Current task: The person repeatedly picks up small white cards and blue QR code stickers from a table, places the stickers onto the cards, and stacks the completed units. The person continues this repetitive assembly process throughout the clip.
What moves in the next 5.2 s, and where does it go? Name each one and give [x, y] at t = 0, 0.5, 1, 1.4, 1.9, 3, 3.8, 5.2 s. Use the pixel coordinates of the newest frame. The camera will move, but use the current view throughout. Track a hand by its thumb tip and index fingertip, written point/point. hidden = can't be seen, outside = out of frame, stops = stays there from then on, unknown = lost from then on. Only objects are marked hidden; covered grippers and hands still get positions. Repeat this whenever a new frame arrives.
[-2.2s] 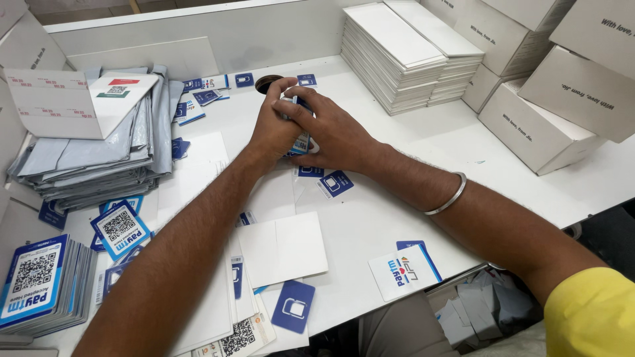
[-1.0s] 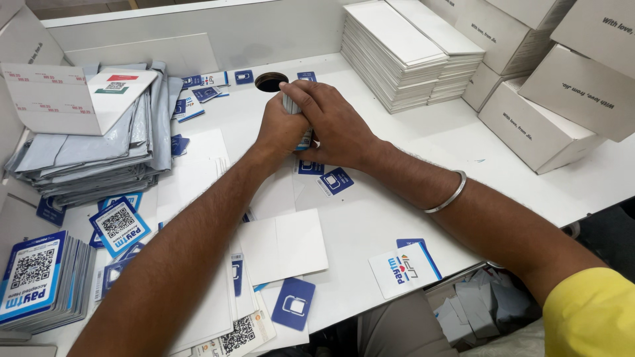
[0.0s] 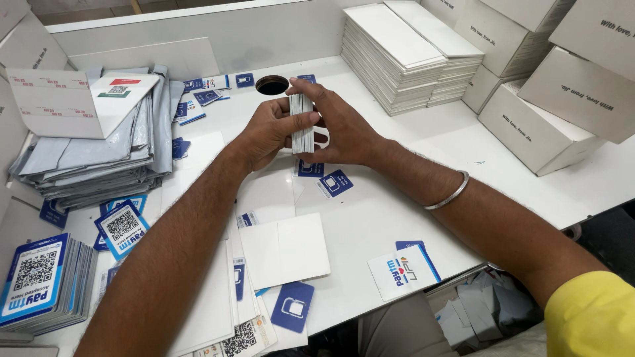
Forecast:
stack of small white cards: [302, 124] [304, 126] [313, 116] [313, 121] [316, 119] [315, 124] [313, 127] [315, 117]
left hand: [314, 115]/[314, 111] [319, 123]/[317, 114] [309, 103]/[293, 88] [304, 99]/[284, 83] [312, 107]/[293, 95] [317, 115]/[299, 77] [299, 103]/[296, 90] [287, 86]/[283, 82]
right hand: [300, 157]/[292, 82] [300, 157]/[292, 91] [303, 150]/[307, 85] [308, 153]/[308, 101] [310, 153]/[308, 94] [306, 156]/[311, 95] [301, 161]/[302, 100] [304, 147]/[302, 83]

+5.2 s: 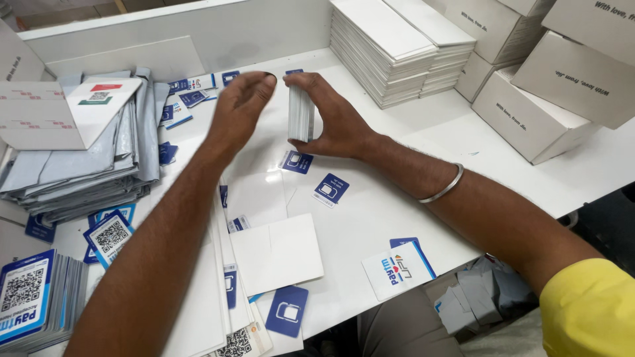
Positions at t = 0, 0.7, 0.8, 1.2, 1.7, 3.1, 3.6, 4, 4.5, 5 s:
white Paytm UPI card: hidden hidden hidden [178, 104] [176, 103] [233, 112] [245, 105] [247, 96] [280, 110] [286, 110]
left hand: [270, 82]/[266, 78] [209, 129]/[191, 107] [209, 128]/[188, 108] [212, 130]/[193, 109] [213, 130]/[203, 107] [237, 134]/[214, 105] [240, 117]/[233, 98] [240, 93]/[243, 93] [274, 102]/[288, 111] [277, 101]/[297, 113]

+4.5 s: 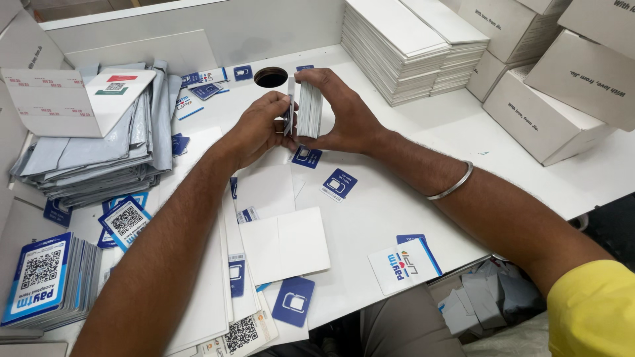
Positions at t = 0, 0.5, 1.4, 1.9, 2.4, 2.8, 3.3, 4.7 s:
white Paytm card with handwriting: [213, 76] [213, 76] [213, 76] [213, 76] [209, 79] [214, 82] [225, 98] [243, 108]
left hand: [284, 97]/[297, 108] [287, 97]/[306, 109] [282, 123]/[280, 123] [232, 118]/[217, 92] [231, 113]/[216, 85] [232, 112]/[221, 88] [234, 111]/[224, 93] [248, 125]/[244, 93]
right hand: [299, 142]/[295, 77] [295, 140]/[295, 73] [299, 147]/[292, 82] [297, 151]/[289, 84] stops

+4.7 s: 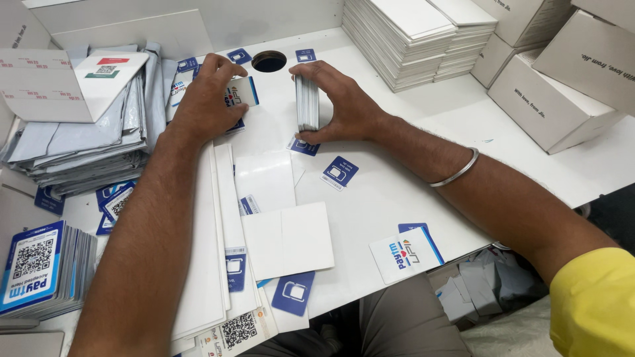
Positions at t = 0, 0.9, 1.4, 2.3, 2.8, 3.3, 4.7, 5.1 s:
white Paytm card with handwriting: [241, 92] [267, 91] [298, 95] hidden hidden hidden hidden hidden
left hand: [247, 111]/[242, 77] [274, 80]/[274, 84] [293, 70]/[307, 83] [301, 92]/[309, 89] [317, 98]/[315, 90] [320, 100]/[315, 88] [317, 108]/[316, 89] [319, 116]/[316, 95]

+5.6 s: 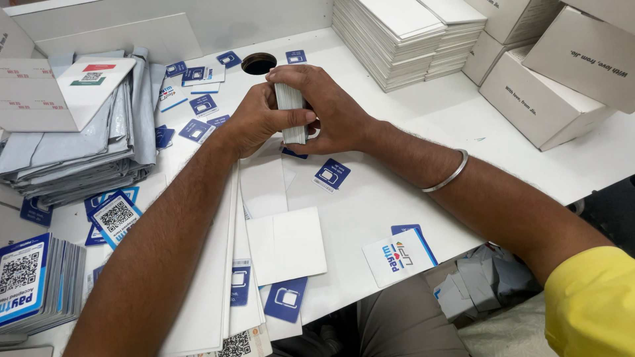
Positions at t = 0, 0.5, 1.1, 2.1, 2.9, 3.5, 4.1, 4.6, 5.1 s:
white Paytm UPI card: [208, 74] [208, 74] [208, 74] [224, 78] [249, 98] [253, 96] [249, 95] [241, 93] [237, 103]
small blue SIM card: [195, 73] [195, 73] [195, 73] [207, 79] [241, 98] [243, 101] [238, 97] [230, 93] hidden
left hand: [310, 118]/[309, 99] [310, 110]/[298, 91] [272, 92]/[241, 59] [232, 108]/[225, 85] [251, 110]/[248, 89] [257, 114]/[244, 88] [245, 95]/[242, 74] [225, 84]/[222, 84] [193, 93]/[187, 84]
right hand: [287, 144]/[274, 79] [292, 149]/[277, 81] [294, 137]/[289, 87] stops

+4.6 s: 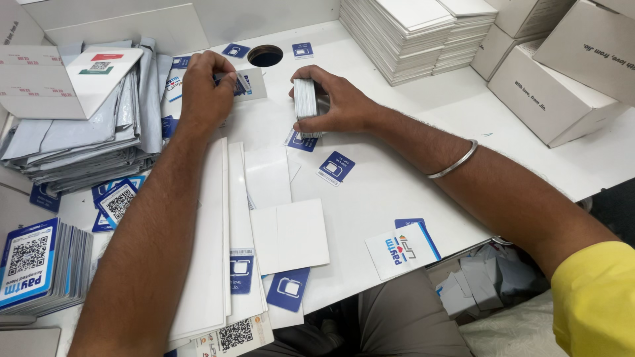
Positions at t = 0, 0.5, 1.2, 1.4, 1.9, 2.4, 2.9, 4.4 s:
white Paytm UPI card: [248, 85] [244, 95] [249, 94] [253, 95] [265, 96] [267, 97] [265, 97] [285, 102]
left hand: [232, 76]/[229, 75] [200, 84]/[194, 75] [252, 101]/[247, 83] [257, 103]/[248, 88] [258, 107]/[259, 87] [267, 114]/[263, 81] [270, 117]/[261, 74] [270, 48]/[284, 59]
right hand: [299, 132]/[293, 78] [301, 132]/[295, 79] [300, 131]/[294, 78] [301, 131]/[294, 78] [300, 131]/[294, 77] [300, 132]/[293, 78] [301, 131]/[294, 78] [294, 137]/[286, 65]

